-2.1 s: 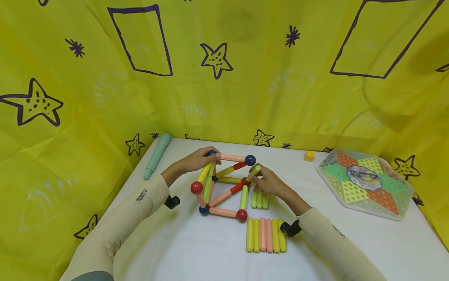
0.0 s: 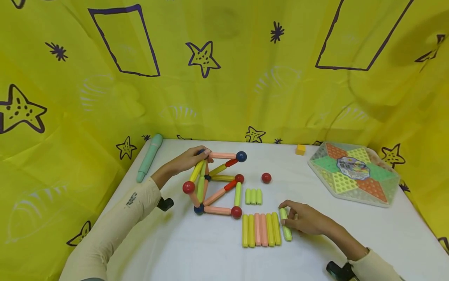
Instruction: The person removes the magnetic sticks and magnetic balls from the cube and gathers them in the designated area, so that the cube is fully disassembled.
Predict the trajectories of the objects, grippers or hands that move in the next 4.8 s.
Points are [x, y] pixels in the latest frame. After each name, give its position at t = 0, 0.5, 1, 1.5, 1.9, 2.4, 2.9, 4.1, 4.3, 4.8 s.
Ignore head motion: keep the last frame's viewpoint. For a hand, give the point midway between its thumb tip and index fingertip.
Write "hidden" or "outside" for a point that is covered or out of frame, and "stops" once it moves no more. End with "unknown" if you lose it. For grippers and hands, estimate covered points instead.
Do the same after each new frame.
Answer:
long green magnetic stick: [286, 224] [283, 229] [282, 233] stops
right hand: [283, 217] [280, 222] [280, 226] [282, 222] [274, 186] [241, 160] [238, 163] stops

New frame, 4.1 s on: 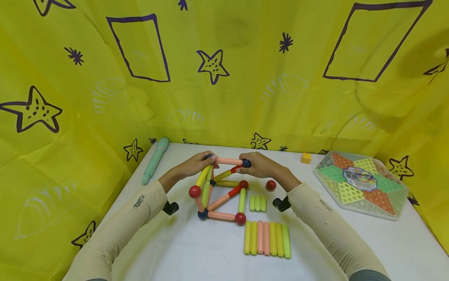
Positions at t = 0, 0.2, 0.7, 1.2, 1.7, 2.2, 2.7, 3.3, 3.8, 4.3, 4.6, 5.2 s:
blue magnetic ball: [246, 163] [246, 163] [248, 163] [248, 162] [249, 161] [257, 160] [278, 170] [285, 186] [282, 185] stops
right hand: [243, 171] [243, 171] [244, 171] [243, 169] [243, 166] [247, 162] [276, 171] [286, 185] [284, 186] [284, 186] [287, 181] [251, 172]

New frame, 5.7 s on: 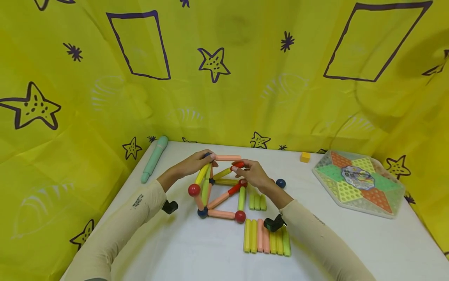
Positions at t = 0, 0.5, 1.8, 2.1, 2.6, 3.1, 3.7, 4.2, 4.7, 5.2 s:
short red magnetic stick: [238, 165] [238, 164] [290, 200] [294, 212] [280, 202] [271, 201] stops
right hand: [236, 167] [236, 165] [290, 202] [294, 215] [280, 205] [272, 203] [273, 198] [240, 157] [221, 160] [223, 163]

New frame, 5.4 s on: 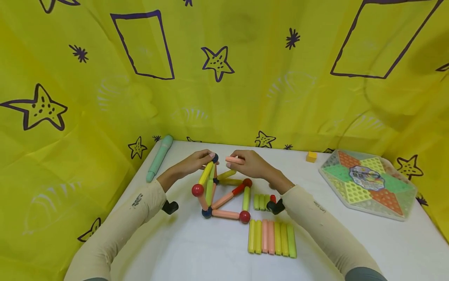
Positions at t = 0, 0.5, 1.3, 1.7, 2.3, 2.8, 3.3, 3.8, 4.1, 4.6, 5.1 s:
long pink magnetic stick: [236, 160] [289, 196] [299, 240] stops
long yellow magnetic stick: [227, 174] [227, 174] [227, 174] [227, 174] [226, 173] [226, 170] [223, 171] [224, 171] [224, 171] [245, 169] [295, 203]
right hand: [232, 164] [283, 194] [297, 229] [298, 215] [235, 172] [229, 170] [224, 174] [225, 176] [225, 176] [247, 174] [290, 197]

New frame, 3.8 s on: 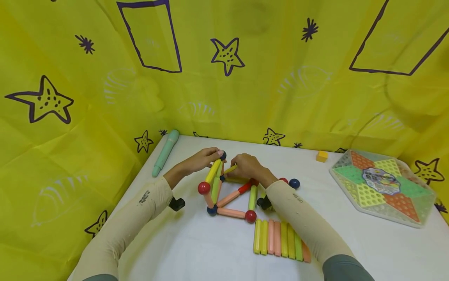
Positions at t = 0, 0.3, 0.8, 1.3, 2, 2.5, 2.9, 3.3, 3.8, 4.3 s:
magnetic stick and ball cube frame: [229, 188] [229, 188] [228, 190] [229, 190] [230, 190] [229, 190] [230, 189] [228, 189] [224, 188] [218, 184]
long yellow magnetic stick: [231, 169] [231, 169] [253, 168] [307, 207] [321, 245] [317, 248] [317, 256] stops
red magnetic ball: [204, 188] [204, 188] [204, 188] [204, 188] [204, 188] [204, 188] [204, 188] [204, 188] [212, 193] [230, 187]
left hand: [226, 155] [227, 156] [227, 156] [227, 156] [228, 157] [227, 156] [228, 156] [225, 156] [208, 159] [202, 173]
right hand: [231, 174] [232, 173] [255, 173] [299, 199] [314, 232] [313, 231] [282, 208] [251, 205] [253, 187] [246, 172]

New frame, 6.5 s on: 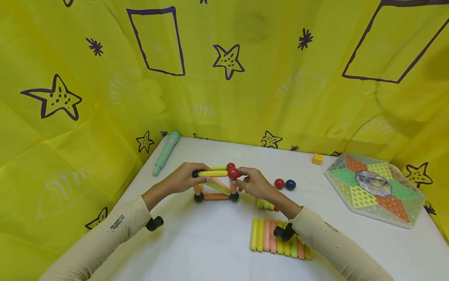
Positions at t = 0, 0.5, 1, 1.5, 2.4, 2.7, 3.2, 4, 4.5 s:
red magnetic ball: [234, 173] [233, 172] [233, 172] [233, 172] [239, 168] [261, 166] [304, 183] stops
right hand: [234, 179] [231, 176] [233, 176] [233, 177] [237, 174] [258, 170] [304, 184] stops

